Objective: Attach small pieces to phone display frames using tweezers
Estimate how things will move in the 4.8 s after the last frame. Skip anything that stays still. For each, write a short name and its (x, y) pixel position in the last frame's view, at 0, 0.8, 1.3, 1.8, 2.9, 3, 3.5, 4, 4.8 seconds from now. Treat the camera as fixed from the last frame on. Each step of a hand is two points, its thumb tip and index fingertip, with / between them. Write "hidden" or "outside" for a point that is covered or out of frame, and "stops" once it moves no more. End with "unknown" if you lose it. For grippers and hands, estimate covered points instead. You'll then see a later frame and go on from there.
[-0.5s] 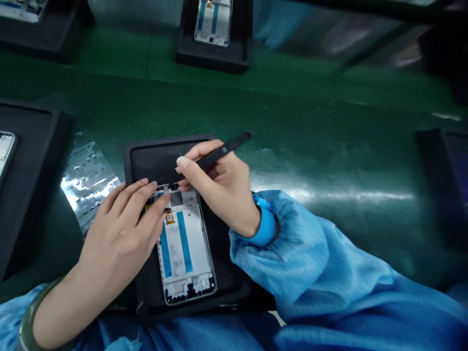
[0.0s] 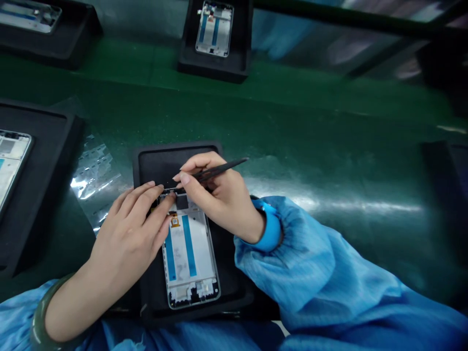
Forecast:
black tweezers: (212, 173) (203, 189) (184, 224) (200, 188) (197, 192) (195, 194) (197, 175) (198, 189) (202, 179)
right hand: (182, 177)/(183, 172) (176, 187)/(171, 185) (169, 205)/(159, 204) (175, 184)/(173, 185) (167, 194)/(167, 195) (165, 194)/(165, 194) (170, 180)/(172, 180) (168, 190)/(169, 189) (172, 182)/(175, 182)

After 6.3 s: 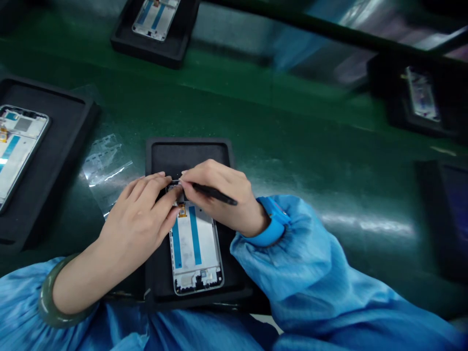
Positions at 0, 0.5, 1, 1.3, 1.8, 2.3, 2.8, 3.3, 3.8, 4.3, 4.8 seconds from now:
black tweezers: (209, 192) (213, 177) (205, 189) (213, 194) (217, 203) (216, 199) (215, 193) (200, 167) (212, 172) (224, 139) (309, 95)
black tray with phone display frame: (195, 224) (195, 224) (195, 224) (195, 224) (195, 224) (195, 224) (195, 224) (195, 224) (195, 224) (197, 224) (230, 102)
left hand: (176, 207)/(179, 189) (174, 208)/(179, 189) (175, 208)/(177, 192) (174, 207)/(177, 190) (174, 203)/(176, 187) (173, 202)/(176, 186) (172, 204)/(176, 187) (174, 207)/(178, 188) (174, 209)/(179, 189) (175, 209)/(177, 191) (165, 208)/(165, 187)
right hand: (184, 183)/(179, 185) (183, 178)/(181, 177) (179, 187)/(177, 185) (184, 191)/(180, 191) (188, 195)/(178, 189) (186, 192)/(176, 188) (184, 191)/(174, 187) (173, 172)/(172, 168) (186, 173)/(184, 173) (217, 145)/(213, 133) (288, 97)/(293, 108)

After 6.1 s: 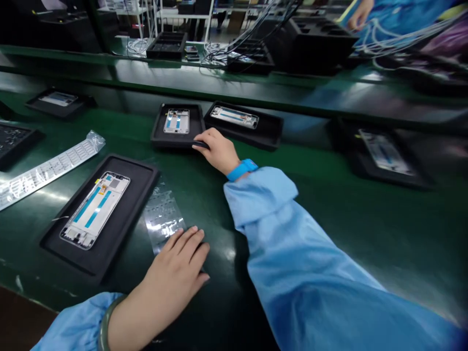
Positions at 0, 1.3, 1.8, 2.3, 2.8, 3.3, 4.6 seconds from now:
black tweezers: hidden (255, 268) (276, 272) (260, 272) (249, 267) (288, 268) (221, 270)
black tray with phone display frame: (178, 127) (280, 271) stops
clear plastic sheet of small pieces: (164, 218) (171, 242) (175, 237) (173, 230) (173, 227) (173, 229) (167, 221)
left hand: (204, 273)/(209, 248) (190, 293)/(205, 275) (204, 273)/(207, 267) (202, 262)/(200, 268) (207, 263)/(214, 252) (215, 267)/(211, 265) (192, 262)/(203, 238)
right hand: (195, 148)/(194, 143) (232, 277)/(233, 263) (269, 269)/(239, 271) (231, 277)/(230, 267) (241, 266)/(230, 261) (277, 260)/(251, 261) (213, 267)/(212, 271)

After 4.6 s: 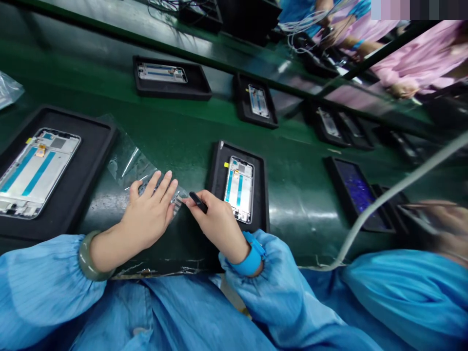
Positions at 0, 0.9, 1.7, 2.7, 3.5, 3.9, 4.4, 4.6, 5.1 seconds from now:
black tweezers: (197, 201) (197, 206) (197, 209) (199, 209) (191, 222) (193, 221) (218, 185) (206, 183) (204, 182)
right hand: (191, 201)/(190, 204) (186, 206)/(189, 212) (185, 207)/(189, 215) (185, 211)/(190, 218) (181, 223)/(181, 229) (174, 224)/(182, 229) (214, 173)/(202, 183) (193, 180)/(194, 182) (188, 180)/(191, 173)

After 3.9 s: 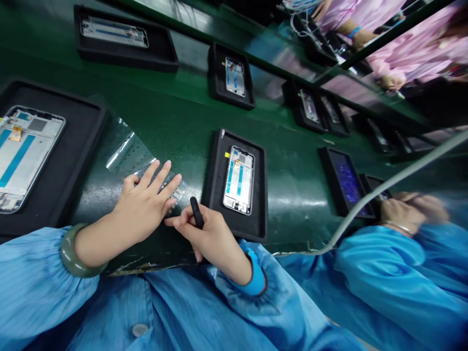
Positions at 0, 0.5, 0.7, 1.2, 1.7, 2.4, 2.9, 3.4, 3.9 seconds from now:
black tweezers: (197, 214) (224, 175) (211, 173) (209, 172) (204, 176) (213, 168) (205, 181) (210, 171) (216, 164)
small silver piece: hidden hidden hidden hidden hidden hidden hidden (180, 192) (180, 181)
right hand: (177, 217)/(185, 223) (221, 163)/(206, 174) (197, 171)/(196, 172) (192, 170)/(193, 162) (188, 175)/(189, 163) (198, 163)/(196, 156) (191, 179)/(187, 163) (192, 168)/(191, 156) (205, 154)/(202, 148)

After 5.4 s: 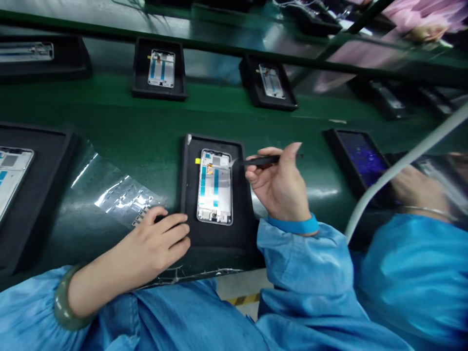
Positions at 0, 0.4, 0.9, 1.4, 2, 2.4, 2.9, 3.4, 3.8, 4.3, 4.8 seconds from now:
black tweezers: (262, 161) (230, 161) (232, 167) (231, 166) (229, 167) (239, 163) (230, 157) (229, 159) (230, 158) (226, 160) (224, 162)
black tray with phone display frame: (217, 197) (208, 220) stops
small silver piece: (230, 168) (192, 173) (192, 175) (193, 175) (193, 175) (194, 173) hidden hidden hidden hidden hidden
left hand: (179, 245)/(190, 243) (191, 298)/(198, 279) (188, 198)/(190, 186) (187, 198)/(190, 185) (187, 197)/(193, 182) (187, 195)/(194, 180) (187, 196)/(196, 177) stops
right hand: (292, 140)/(262, 151) (219, 160)/(221, 160) (218, 163)/(222, 164) (215, 165)/(219, 164) (213, 166)/(218, 165) (222, 161)/(225, 160) (211, 157)/(215, 156) (211, 160)/(215, 158) (212, 159)/(216, 157) (208, 162)/(212, 160) (207, 164)/(210, 162)

